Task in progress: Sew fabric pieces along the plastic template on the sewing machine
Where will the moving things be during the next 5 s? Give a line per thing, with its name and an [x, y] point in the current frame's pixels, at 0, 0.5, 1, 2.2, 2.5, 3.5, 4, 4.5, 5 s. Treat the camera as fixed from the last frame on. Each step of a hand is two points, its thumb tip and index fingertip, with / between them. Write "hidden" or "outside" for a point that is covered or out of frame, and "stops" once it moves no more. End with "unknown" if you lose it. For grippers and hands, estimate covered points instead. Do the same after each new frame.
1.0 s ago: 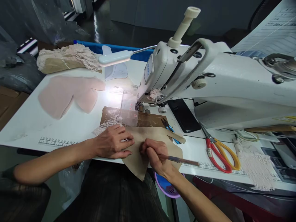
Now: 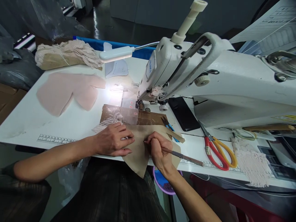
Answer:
brown pencil with grey tape: [175, 154] [200, 151] [169, 144] [168, 149] [170, 148] [169, 148] [178, 152] stops
tan paper pattern piece: [143, 146] [144, 147] [144, 152] stops
left hand: [132, 150]/[133, 141] [131, 152]/[132, 143] [132, 158]/[129, 146] [131, 158]/[129, 146] [131, 158]/[129, 146] [131, 158]/[129, 147] [130, 157]/[138, 144] stops
right hand: [153, 139]/[149, 146] [173, 130]/[166, 133] [146, 132]/[141, 135] [147, 135]/[145, 143] [148, 135]/[145, 144] [148, 136]/[146, 145] [153, 134]/[149, 136] [152, 139]/[148, 143] [151, 139]/[149, 146]

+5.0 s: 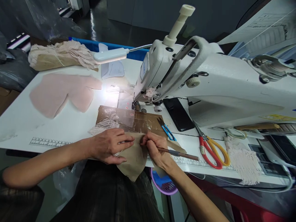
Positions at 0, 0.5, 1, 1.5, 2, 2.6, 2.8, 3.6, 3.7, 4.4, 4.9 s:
brown pencil with grey tape: [171, 152] [172, 152] [172, 152] [182, 150] [175, 150] [176, 151] [178, 150] [183, 149] [181, 149] [199, 151] [190, 150]
tan paper pattern piece: [140, 153] [140, 153] [141, 153] [143, 155] [143, 156] [143, 155] [143, 155] [144, 155] [144, 155] [146, 155] [147, 155]
right hand: [147, 139]/[145, 147] [148, 139]/[146, 146] [151, 138]/[147, 145] [159, 133]/[154, 137] [154, 137]/[151, 144] [155, 137]/[153, 145] [156, 137]/[155, 146] [160, 137]/[157, 144] [161, 137]/[157, 143] [176, 133]/[169, 136] [170, 138]/[165, 142]

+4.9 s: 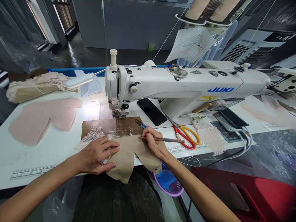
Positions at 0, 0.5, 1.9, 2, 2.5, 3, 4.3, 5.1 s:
tan paper pattern piece: [130, 154] [130, 154] [129, 154] [129, 154] [139, 152] [142, 153] stops
pale pink lace piece: [92, 137] [92, 137] [93, 137] [92, 136] [99, 155] [104, 155] stops
left hand: [115, 162]/[120, 149] [114, 162]/[120, 149] [113, 153]/[108, 156] [113, 153]/[110, 154] [138, 160]/[134, 147] [140, 157]/[137, 145] stops
right hand: [146, 134]/[143, 138] [146, 136]/[145, 142] [146, 134]/[145, 140] [146, 134]/[144, 140] [146, 134]/[144, 139] [147, 135]/[145, 141] [147, 135]/[145, 141] [148, 135]/[147, 143]

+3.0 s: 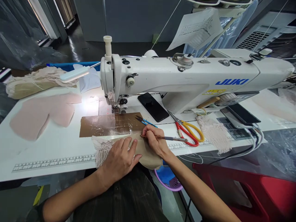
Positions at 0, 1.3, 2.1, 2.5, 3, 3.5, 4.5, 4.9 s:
brown pencil with grey tape: [164, 138] [164, 138] [165, 136] [165, 136] [167, 134] [170, 132] [131, 135] [169, 128]
tan paper pattern piece: [141, 150] [142, 149] [142, 148] [142, 148] [142, 148] [129, 150] [134, 146] [131, 144]
pale pink lace piece: [103, 151] [103, 150] [103, 150] [103, 150] [103, 150] [83, 154] [97, 146] [97, 147]
left hand: [139, 154]/[137, 141] [139, 153]/[137, 142] [139, 153]/[136, 142] [139, 153]/[136, 142] [139, 153]/[137, 142] [106, 159]/[108, 153] [115, 148]/[103, 125] [116, 148]/[104, 126]
right hand: [147, 131]/[145, 137] [147, 131]/[145, 138] [148, 131]/[147, 139] [148, 131]/[147, 137] [151, 130]/[151, 137] [150, 128]/[150, 136] [114, 134]/[115, 139] [143, 119]/[140, 119]

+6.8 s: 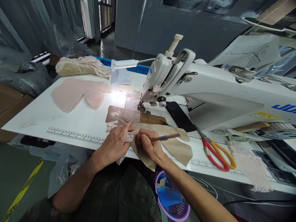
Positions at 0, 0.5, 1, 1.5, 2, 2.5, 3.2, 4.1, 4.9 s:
brown pencil with grey tape: [160, 138] [161, 139] [160, 138] [162, 136] [164, 135] [164, 135] [168, 135] [168, 132] [171, 133]
right hand: [140, 135]/[140, 144] [141, 133]/[140, 141] [140, 134]/[141, 144] [144, 132]/[144, 140] [148, 130]/[147, 137] [147, 130]/[146, 137] [150, 129]/[147, 137] [152, 128]/[150, 135] [155, 128]/[153, 135]

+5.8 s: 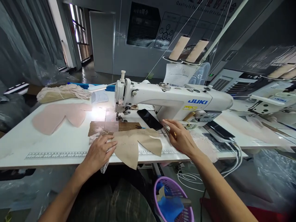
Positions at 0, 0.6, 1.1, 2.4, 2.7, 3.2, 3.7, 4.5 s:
brown pencil with grey tape: [167, 131] [163, 136] stops
tan paper pattern piece: [135, 144] [133, 150] [145, 163] [129, 174] [133, 160] [140, 158] [118, 170] [120, 153]
pale pink lace piece: [102, 147] [98, 152] [104, 152] [125, 161] [122, 162] [124, 151] [103, 149] [118, 139]
left hand: [114, 145]/[118, 142] [86, 133]/[96, 130] [107, 145]/[109, 136] [118, 144]/[119, 133] [120, 156]/[123, 151] [89, 168]/[126, 155] [113, 162]/[114, 153] [120, 162]/[123, 143]
right hand: [170, 131]/[160, 120] [130, 166]/[130, 142] [143, 150]/[147, 156] [128, 154]/[124, 149] [126, 157]/[124, 147] [136, 148]/[131, 146] [132, 162]/[129, 143] [128, 159]/[119, 149]

